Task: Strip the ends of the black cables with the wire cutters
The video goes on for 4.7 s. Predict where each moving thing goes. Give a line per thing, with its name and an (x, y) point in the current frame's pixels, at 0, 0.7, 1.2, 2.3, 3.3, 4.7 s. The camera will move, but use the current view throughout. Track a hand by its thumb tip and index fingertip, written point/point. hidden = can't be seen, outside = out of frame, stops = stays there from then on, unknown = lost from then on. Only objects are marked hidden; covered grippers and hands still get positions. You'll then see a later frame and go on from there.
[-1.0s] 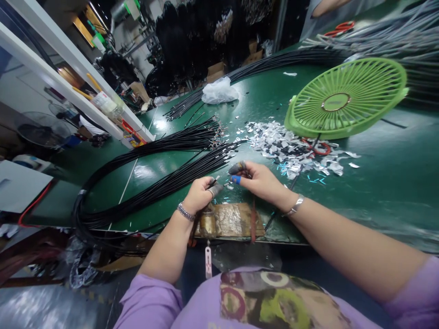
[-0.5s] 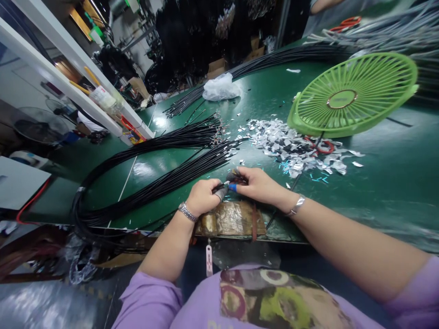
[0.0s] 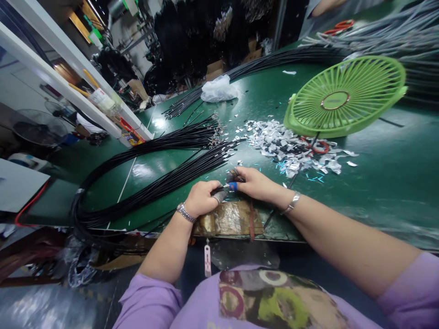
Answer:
single black cable: (216, 190) (217, 190) (215, 189) (216, 180) (205, 177) (208, 176)
left hand: (223, 194)/(220, 197) (221, 194)/(219, 197) (228, 194)/(221, 197) (214, 184)/(216, 180) (219, 172)/(214, 181) (222, 174)/(215, 182)
right hand: (230, 185)/(231, 182) (230, 187)/(234, 185) (227, 189)/(230, 186) (222, 176)/(226, 179) (226, 179)/(229, 185) (226, 180)/(230, 186)

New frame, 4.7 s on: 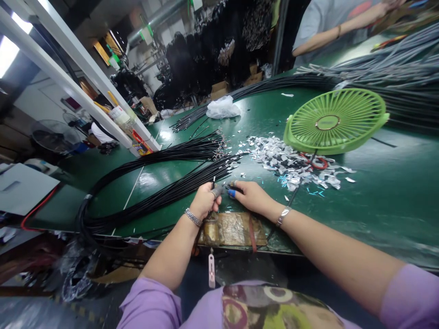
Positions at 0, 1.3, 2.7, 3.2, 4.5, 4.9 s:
red-handled wire cutters: (241, 196) (245, 203) (243, 198) (245, 191) (242, 188) (245, 185)
left hand: (226, 184)/(220, 192) (216, 190)/(219, 186) (217, 185)/(214, 191) (234, 196)/(224, 199) (226, 190)/(220, 196) (226, 193)/(222, 197)
right hand: (230, 191)/(234, 196) (227, 190)/(233, 197) (227, 193)/(231, 198) (227, 189)/(230, 188) (230, 192)/(229, 183) (232, 190)/(234, 182)

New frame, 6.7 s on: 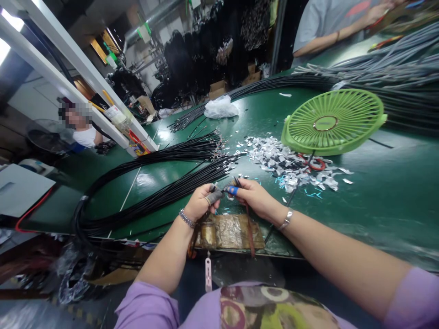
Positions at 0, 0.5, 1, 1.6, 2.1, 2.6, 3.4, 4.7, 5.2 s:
red-handled wire cutters: (241, 191) (242, 190) (242, 189) (239, 190) (241, 199) (242, 204) (241, 203) (237, 201) (238, 200)
right hand: (225, 188)/(231, 193) (226, 186)/(229, 192) (226, 188)/(228, 190) (228, 194)/(229, 196) (227, 191)/(225, 197) (223, 196)/(225, 203) (223, 194)/(230, 203) (220, 196)/(226, 196) (219, 189)/(226, 195)

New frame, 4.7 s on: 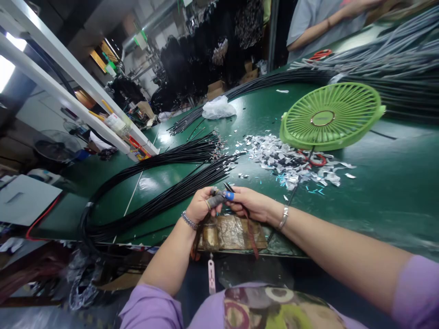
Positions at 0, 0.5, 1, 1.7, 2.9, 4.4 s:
red-handled wire cutters: (237, 201) (238, 200) (237, 199) (236, 196) (237, 195) (238, 192)

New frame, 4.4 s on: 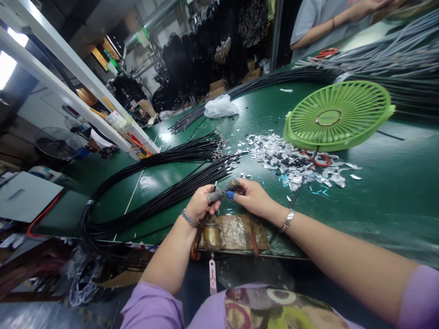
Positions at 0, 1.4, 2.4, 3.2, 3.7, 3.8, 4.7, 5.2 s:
red-handled wire cutters: (239, 192) (239, 192) (240, 191) (240, 202) (242, 205) (243, 204) (243, 203) (243, 207)

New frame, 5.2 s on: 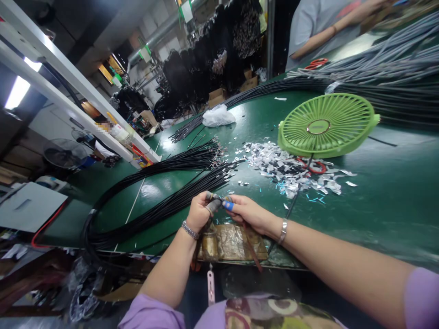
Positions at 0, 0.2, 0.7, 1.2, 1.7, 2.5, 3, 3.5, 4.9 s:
red-handled wire cutters: (240, 217) (239, 217) (240, 214) (238, 211) (231, 204) (232, 203) (233, 207) (236, 207) (236, 199)
right hand: (220, 204)/(228, 208) (220, 203)/(228, 208) (218, 206)/(229, 210) (218, 202)/(228, 207) (218, 203)/(228, 208) (221, 202)/(228, 208) (222, 204)/(229, 210) (221, 203)/(233, 208) (225, 200)/(236, 204)

